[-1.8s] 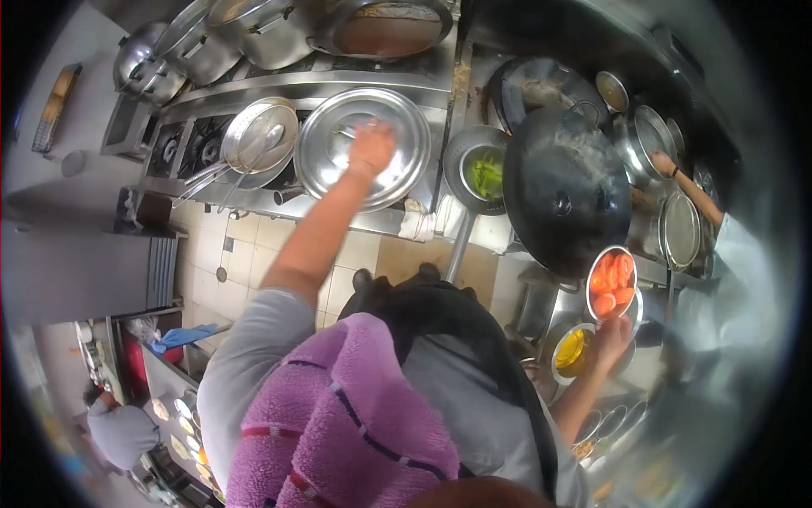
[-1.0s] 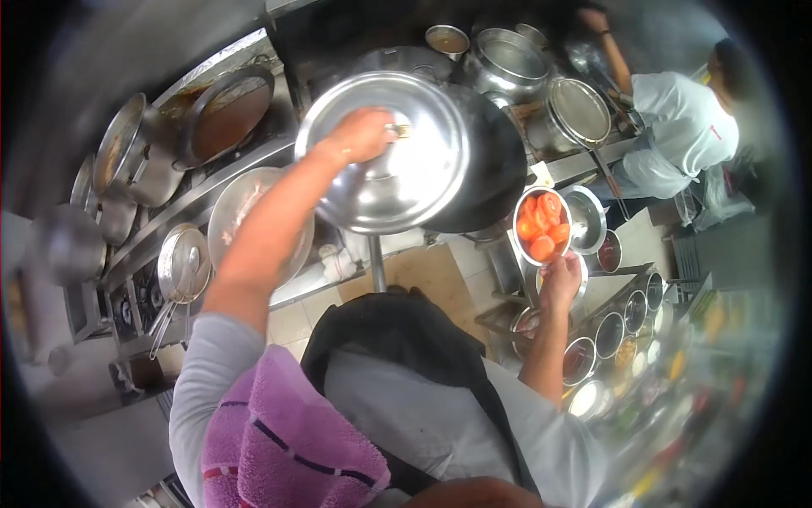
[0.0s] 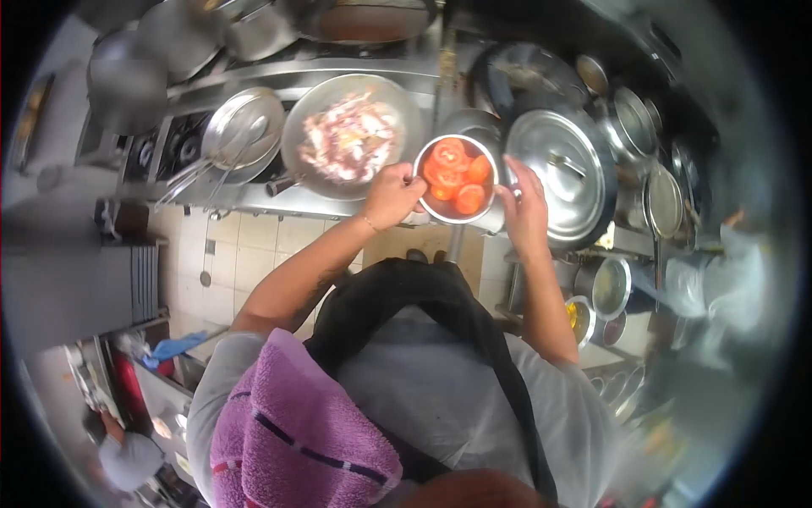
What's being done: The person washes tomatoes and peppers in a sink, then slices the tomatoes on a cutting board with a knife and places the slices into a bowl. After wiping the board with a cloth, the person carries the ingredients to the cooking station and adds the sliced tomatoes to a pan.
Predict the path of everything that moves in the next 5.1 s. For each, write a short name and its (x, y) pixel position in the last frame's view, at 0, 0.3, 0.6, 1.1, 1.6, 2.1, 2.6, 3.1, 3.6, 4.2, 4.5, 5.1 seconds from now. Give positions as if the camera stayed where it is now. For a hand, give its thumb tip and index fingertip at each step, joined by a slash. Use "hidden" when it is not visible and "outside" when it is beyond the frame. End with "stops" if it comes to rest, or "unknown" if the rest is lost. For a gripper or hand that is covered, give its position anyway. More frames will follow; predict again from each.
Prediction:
steel bowl of tomato slices: (455, 179) (332, 203) (298, 210) (296, 180) (280, 189) (265, 192) (261, 196) (254, 204) (267, 193) (288, 188) (281, 192) (281, 190)
tomato slice: hidden hidden (306, 195) (303, 158) (368, 124) (308, 135) stops
tomato slice: hidden hidden hidden hidden (294, 164) (277, 166) (348, 121) (348, 141) stops
tomato slice: hidden hidden hidden hidden hidden hidden hidden hidden (243, 183) (291, 136) (366, 130) (358, 132)
tomato slice: hidden hidden hidden hidden hidden hidden hidden hidden hidden hidden (291, 175) (302, 163)
left hand: (421, 180)/(416, 190) (306, 211)/(307, 219) (275, 221)/(279, 226) (278, 198)/(279, 205) (264, 210)/(270, 216) (252, 213)/(258, 215) (248, 221)/(252, 226) (242, 228)/(247, 232) (255, 209)/(259, 215) (268, 210)/(274, 213) (264, 215)/(270, 218) (264, 211)/(268, 217)
right hand: (501, 186)/(514, 164) (350, 202)/(343, 182) (316, 201)/(312, 186) (320, 168)/(306, 144) (373, 121)/(372, 117) (276, 171)/(279, 158) (354, 120)/(350, 118) (337, 133)/(335, 123) (257, 189)/(246, 176) (304, 140)/(301, 132) (373, 127)/(374, 118) (304, 161)/(299, 153)

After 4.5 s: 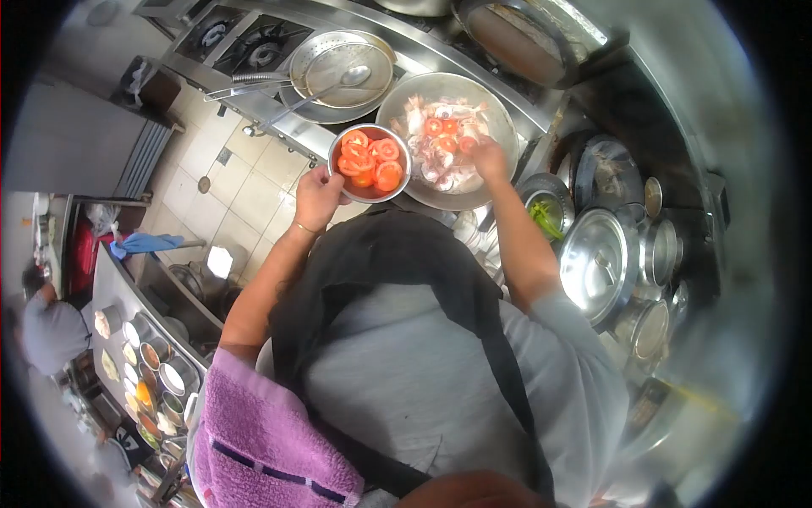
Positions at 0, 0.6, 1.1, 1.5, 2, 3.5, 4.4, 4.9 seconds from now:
steel bowl of tomato slices: (369, 163) (375, 163) (352, 156) (362, 157) (363, 160) (384, 168) (334, 166) (355, 165)
tomato slice: (386, 150) (407, 146) (436, 127) (451, 126) (451, 126) hidden hidden hidden
tomato slice: hidden hidden (371, 166) (385, 167) (471, 160) (469, 167) hidden hidden
tomato slice: hidden hidden hidden hidden hidden (397, 134) (429, 128) (431, 126)
left hand: (340, 176)/(343, 181) (344, 174)/(346, 182) (322, 170)/(325, 177) (336, 169)/(338, 176) (335, 173)/(338, 180) (353, 175)/(354, 180) (309, 184)/(311, 192) (330, 173)/(332, 181)
right hand: (472, 144)/(476, 136) (415, 149)/(415, 138) (430, 146)/(436, 132) (385, 183)/(385, 156) (466, 168)/(469, 156) (402, 140)/(398, 133) (431, 115)/(432, 108) (344, 145)/(357, 137)

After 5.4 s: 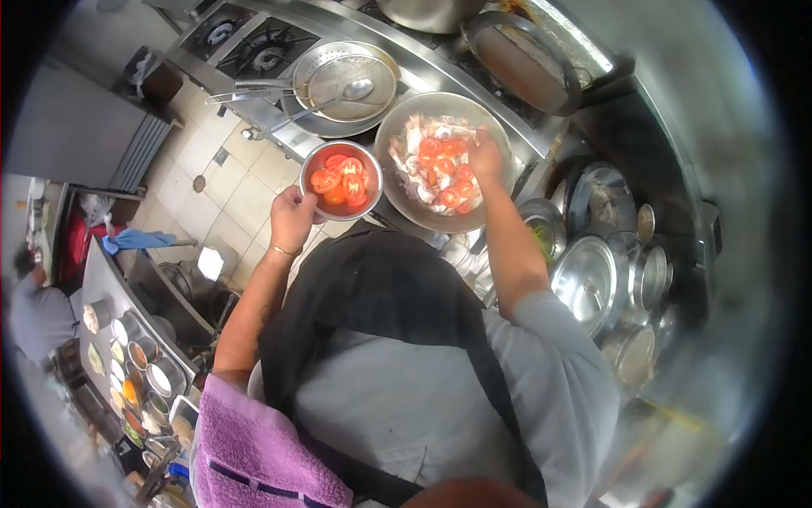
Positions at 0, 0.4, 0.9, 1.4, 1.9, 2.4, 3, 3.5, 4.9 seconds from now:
steel bowl of tomato slices: (341, 179) (351, 177) (372, 187) (366, 177) (367, 181) (353, 181) (366, 183) (332, 164) (374, 186)
tomato slice: hidden (337, 177) (411, 152) hidden hidden hidden hidden hidden hidden
tomato slice: hidden hidden hidden hidden (420, 167) (421, 120) hidden hidden hidden
tomato slice: hidden hidden hidden hidden hidden hidden (384, 170) (442, 166) hidden
tomato slice: hidden hidden hidden hidden hidden hidden hidden (330, 175) (382, 185)
left hand: (314, 194)/(316, 204) (327, 189)/(329, 194) (342, 194)/(342, 202) (336, 185)/(336, 195) (335, 191)/(337, 200) (322, 194)/(323, 204) (335, 192)/(337, 201) (301, 179)/(303, 188) (345, 196)/(347, 200)
right hand: (473, 139)/(479, 131) (341, 191)/(331, 172) (413, 152)/(407, 150) (420, 157)/(417, 144) (427, 163)/(427, 159) (414, 124)/(413, 118) (386, 176)/(390, 167) (435, 168)/(430, 161) (383, 197)/(380, 180)

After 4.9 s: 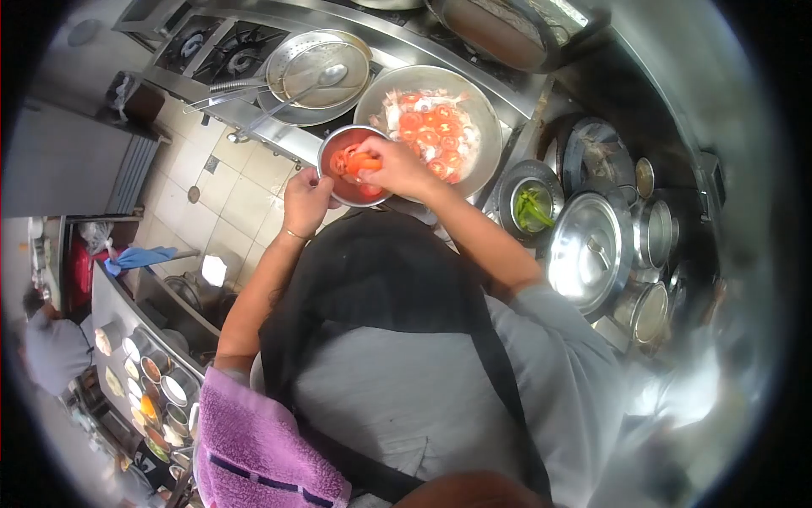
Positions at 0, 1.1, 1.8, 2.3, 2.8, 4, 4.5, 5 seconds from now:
steel bowl of tomato slices: (355, 165) (325, 163) (292, 181) (297, 175) (313, 170) (304, 173) (303, 171) (314, 166)
tomato slice: (362, 163) (471, 124) (427, 90) hidden hidden hidden hidden hidden
tomato slice: hidden hidden hidden hidden (296, 161) (369, 134) (365, 143) (365, 143)
left hand: (327, 179)/(331, 183) (293, 182)/(298, 191) (266, 209)/(270, 219) (270, 202)/(274, 212) (292, 185)/(296, 196) (278, 195)/(282, 203) (274, 193)/(278, 203) (285, 186)/(288, 197)
right hand: (364, 173)/(359, 157) (466, 126)/(469, 122) (424, 86)/(430, 85) (384, 108)/(387, 112) (316, 165)/(308, 144) (381, 133)/(378, 129) (465, 120)/(468, 119) (445, 119)/(448, 108)

